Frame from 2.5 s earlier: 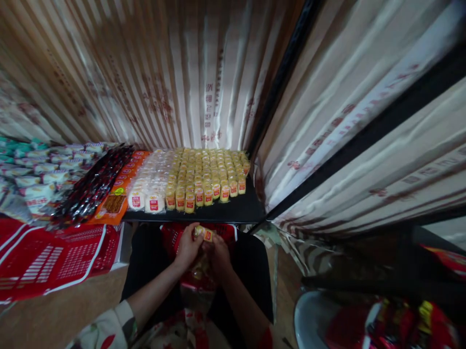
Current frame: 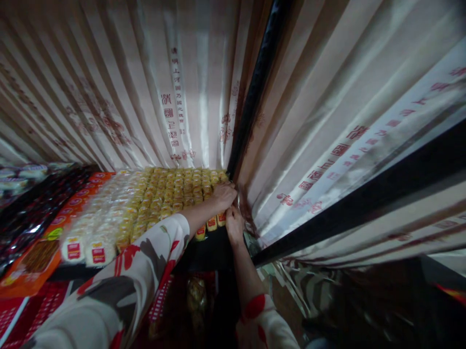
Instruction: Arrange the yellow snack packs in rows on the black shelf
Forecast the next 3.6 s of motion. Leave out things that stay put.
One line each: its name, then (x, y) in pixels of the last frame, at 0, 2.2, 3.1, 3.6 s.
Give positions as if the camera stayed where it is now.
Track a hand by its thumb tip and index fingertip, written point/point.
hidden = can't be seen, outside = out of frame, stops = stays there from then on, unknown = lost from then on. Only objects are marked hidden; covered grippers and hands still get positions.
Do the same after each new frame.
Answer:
yellow snack pack: hidden (175, 287) (204, 275) (235, 205)
left hand: (236, 194)/(236, 196) (170, 293)/(178, 292) (204, 276)/(202, 272) (234, 206)/(237, 198)
right hand: (231, 207)/(226, 202) (180, 301)/(177, 297) (208, 300)/(204, 289) (231, 228)/(237, 210)

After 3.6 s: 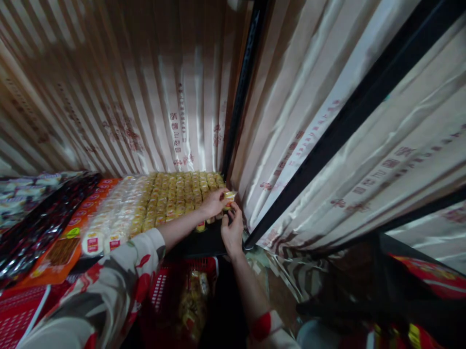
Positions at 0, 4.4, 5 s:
yellow snack pack: hidden (197, 282) (196, 266)
left hand: (228, 200)/(230, 193) (182, 303)/(186, 282) (184, 286)/(188, 274)
right hand: (226, 217)/(231, 203) (194, 288)/(194, 268) (197, 276)/(202, 266)

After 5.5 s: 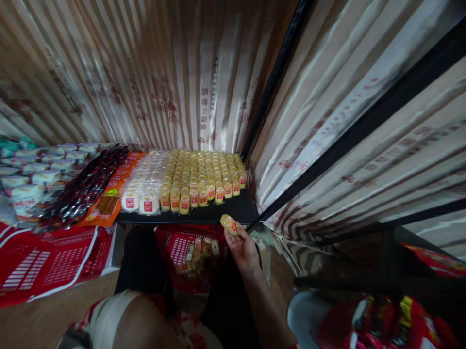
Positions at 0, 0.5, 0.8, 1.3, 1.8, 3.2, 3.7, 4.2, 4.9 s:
yellow snack pack: (230, 225) (234, 225) (238, 204) (248, 184) hidden (242, 183) stops
yellow snack pack: hidden hidden hidden hidden hidden hidden hidden (197, 253) (203, 239)
left hand: (249, 312)/(258, 299) (237, 208)/(235, 202) (235, 197)/(235, 195) (249, 180)/(250, 176) (247, 177)/(249, 176) unknown
right hand: (236, 229)/(238, 225) (240, 221)/(241, 219) (244, 209)/(245, 206) (244, 200)/(249, 190) (242, 199)/(244, 188) unknown

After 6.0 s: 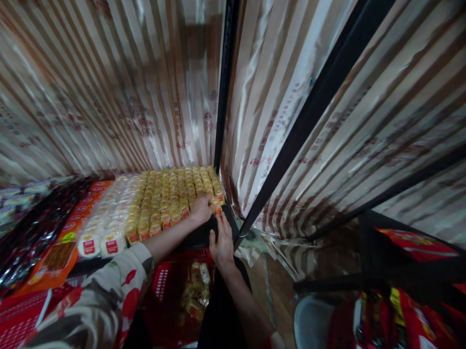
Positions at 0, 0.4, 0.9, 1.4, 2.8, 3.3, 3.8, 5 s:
yellow snack pack: (216, 206) (223, 199) stops
yellow snack pack: hidden hidden hidden hidden hidden hidden (171, 293) (186, 264)
left hand: (214, 205)/(216, 201) (221, 200)/(223, 195) (220, 199)/(223, 193) (220, 199)/(223, 197) (181, 314)/(186, 298) unknown
right hand: (215, 231)/(217, 215) (220, 221)/(223, 206) (221, 220)/(221, 205) (222, 220)/(221, 205) (176, 309)/(180, 305) (177, 309)/(180, 308) (178, 292)/(173, 286) (196, 266)/(191, 255)

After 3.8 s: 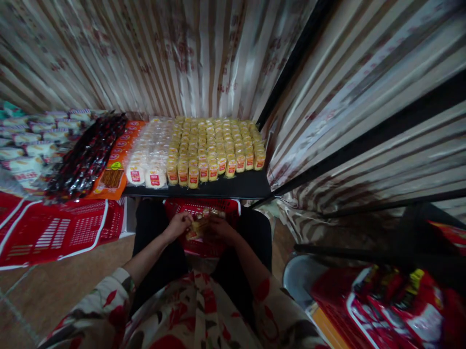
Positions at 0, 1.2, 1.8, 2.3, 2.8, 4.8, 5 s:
yellow snack pack: (198, 226) (219, 211) (238, 189) (253, 169) (254, 164) stops
left hand: (192, 223)/(192, 223) (210, 220)/(215, 210) (235, 189)/(237, 185) (252, 168)/(252, 163) (251, 169)/(253, 164) unknown
right hand: (208, 226)/(203, 222) (235, 211)/(229, 202) (244, 198)/(245, 186) (256, 177)/(259, 169) (257, 175)/(258, 169) (206, 216)/(208, 213) (205, 215)/(209, 211)

